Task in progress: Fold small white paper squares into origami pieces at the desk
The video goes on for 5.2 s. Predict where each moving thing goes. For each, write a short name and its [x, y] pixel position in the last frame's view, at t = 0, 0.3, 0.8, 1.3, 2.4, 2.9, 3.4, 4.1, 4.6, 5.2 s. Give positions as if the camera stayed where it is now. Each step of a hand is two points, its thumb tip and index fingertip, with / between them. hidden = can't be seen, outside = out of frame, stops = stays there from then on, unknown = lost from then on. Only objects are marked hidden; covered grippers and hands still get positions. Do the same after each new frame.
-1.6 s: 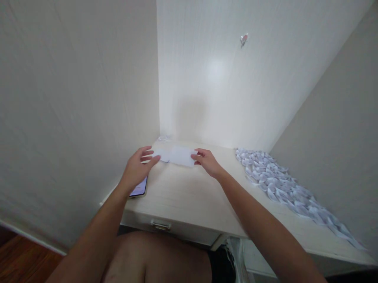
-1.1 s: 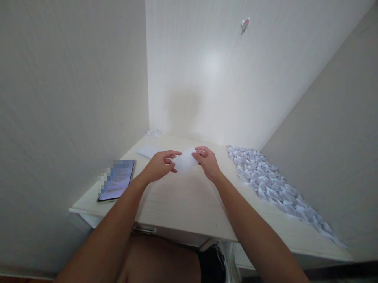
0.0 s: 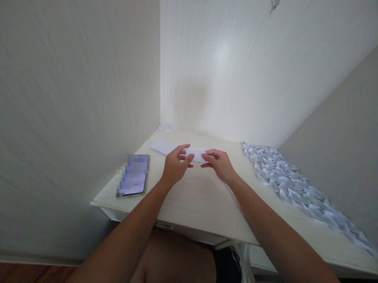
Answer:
small white paper sheet: [197, 156] [197, 155] [197, 157] [197, 159] [199, 159] [199, 160] [198, 167] [201, 162] stops
left hand: [195, 154]/[190, 145] [192, 151]/[190, 147] [195, 153]/[191, 149] [195, 155]/[191, 151] [195, 155]/[192, 151] [195, 157]/[193, 154] [196, 163]/[194, 159] [199, 160]/[195, 160] [198, 155]/[196, 159] [199, 155]/[194, 160]
right hand: [201, 155]/[203, 156] [202, 154]/[205, 155] [203, 154]/[203, 149] [203, 155]/[203, 152] [204, 156]/[204, 152] [204, 156]/[204, 152] [198, 162]/[199, 166] [201, 155]/[201, 158] stops

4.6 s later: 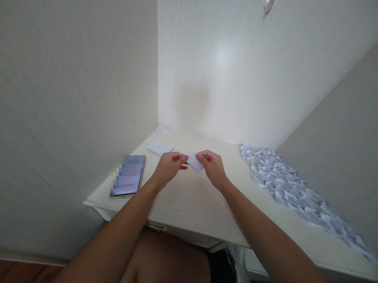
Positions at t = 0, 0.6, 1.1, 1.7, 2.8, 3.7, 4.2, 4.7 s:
small white paper sheet: [194, 162] [194, 162] [194, 161] [196, 160] [199, 161] [198, 162] [192, 155] [186, 156]
left hand: [192, 156]/[190, 160] [193, 156]/[189, 161] [196, 161]/[187, 155] [199, 166]/[192, 157] [198, 161]/[197, 174] [188, 156]/[189, 168] [193, 157]/[189, 153] [185, 151]/[181, 147]

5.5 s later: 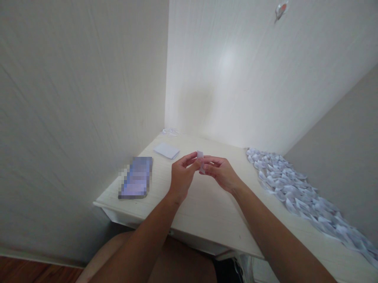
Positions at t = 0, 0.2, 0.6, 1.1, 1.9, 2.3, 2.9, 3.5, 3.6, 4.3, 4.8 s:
small white paper sheet: [201, 161] [201, 161] [200, 161] [206, 157] [200, 160] [193, 158] [200, 161] [198, 157] [200, 155] [199, 158] [200, 159]
left hand: [203, 158]/[198, 152] [206, 159]/[199, 152] [205, 157]/[200, 152] [210, 152]/[207, 149] [196, 157]/[194, 151] [196, 156]/[195, 153] [201, 157]/[195, 152] [197, 162]/[198, 155] [198, 167]/[200, 156] [201, 157]/[195, 147] [202, 160]/[198, 153]
right hand: [202, 166]/[200, 161] [203, 164]/[201, 161] [204, 164]/[200, 163] [208, 158]/[206, 156] [207, 159]/[209, 153] [209, 156]/[204, 154] [203, 161]/[204, 157] [202, 163]/[200, 160] [204, 162]/[202, 159] [204, 160]/[208, 156] [205, 157]/[204, 159]

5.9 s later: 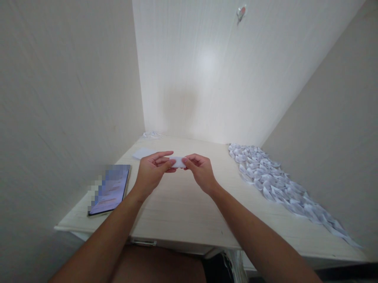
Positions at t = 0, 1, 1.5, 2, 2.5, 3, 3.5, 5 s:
small white paper sheet: [178, 163] [177, 169] [176, 175] [178, 161] [179, 162] [184, 164] [191, 174] [180, 165]
left hand: [179, 159]/[174, 152] [178, 167]/[176, 162] [178, 172]/[178, 164] [182, 165]/[173, 157] [183, 167]/[173, 160] [184, 173]/[171, 167] [191, 180]/[180, 174] [177, 165]/[178, 161]
right hand: [182, 158]/[182, 161] [180, 167]/[181, 173] [180, 177]/[183, 183] [178, 164]/[181, 172] [177, 165]/[180, 171] [181, 164]/[185, 167] [185, 174]/[183, 164] [178, 169]/[178, 160]

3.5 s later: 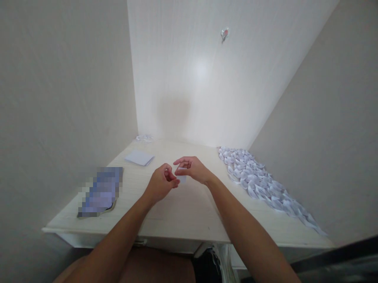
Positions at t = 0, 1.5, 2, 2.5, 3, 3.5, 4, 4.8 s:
small white paper sheet: [181, 174] [170, 166] [169, 166] [164, 180] [168, 186] stops
left hand: [181, 180]/[170, 174] [167, 165]/[168, 162] [169, 165]/[165, 158] [162, 178]/[163, 175] [169, 183]/[168, 180] [166, 182]/[169, 183] [163, 186]/[170, 187] [162, 187]/[170, 188]
right hand: [174, 173]/[174, 164] [168, 169]/[169, 161] [172, 163]/[174, 166] [170, 180]/[171, 178] [172, 193]/[173, 190] [173, 188]/[170, 187] stops

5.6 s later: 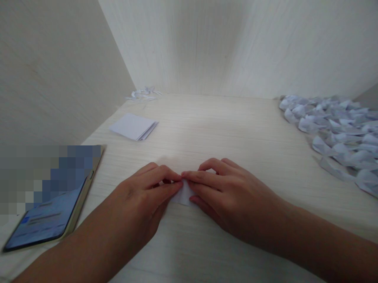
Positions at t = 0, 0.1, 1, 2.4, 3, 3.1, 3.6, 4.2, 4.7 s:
small white paper sheet: [183, 193] [183, 193] [179, 194] [191, 192] [186, 200] [185, 199] stops
left hand: [175, 188]/[188, 187] [174, 188]/[188, 187] [167, 224]/[176, 202] [184, 208]/[192, 193] [182, 208]/[192, 193] [182, 207]/[191, 194] [181, 208]/[190, 192] [182, 219]/[186, 188] [179, 227]/[191, 190]
right hand: [193, 193]/[186, 190] [195, 194]/[189, 191] [193, 193]/[187, 187] [195, 184]/[189, 172] [202, 194]/[188, 196] [200, 193]/[187, 198] [198, 201]/[186, 203] [194, 201]/[189, 204] [193, 201]/[190, 204]

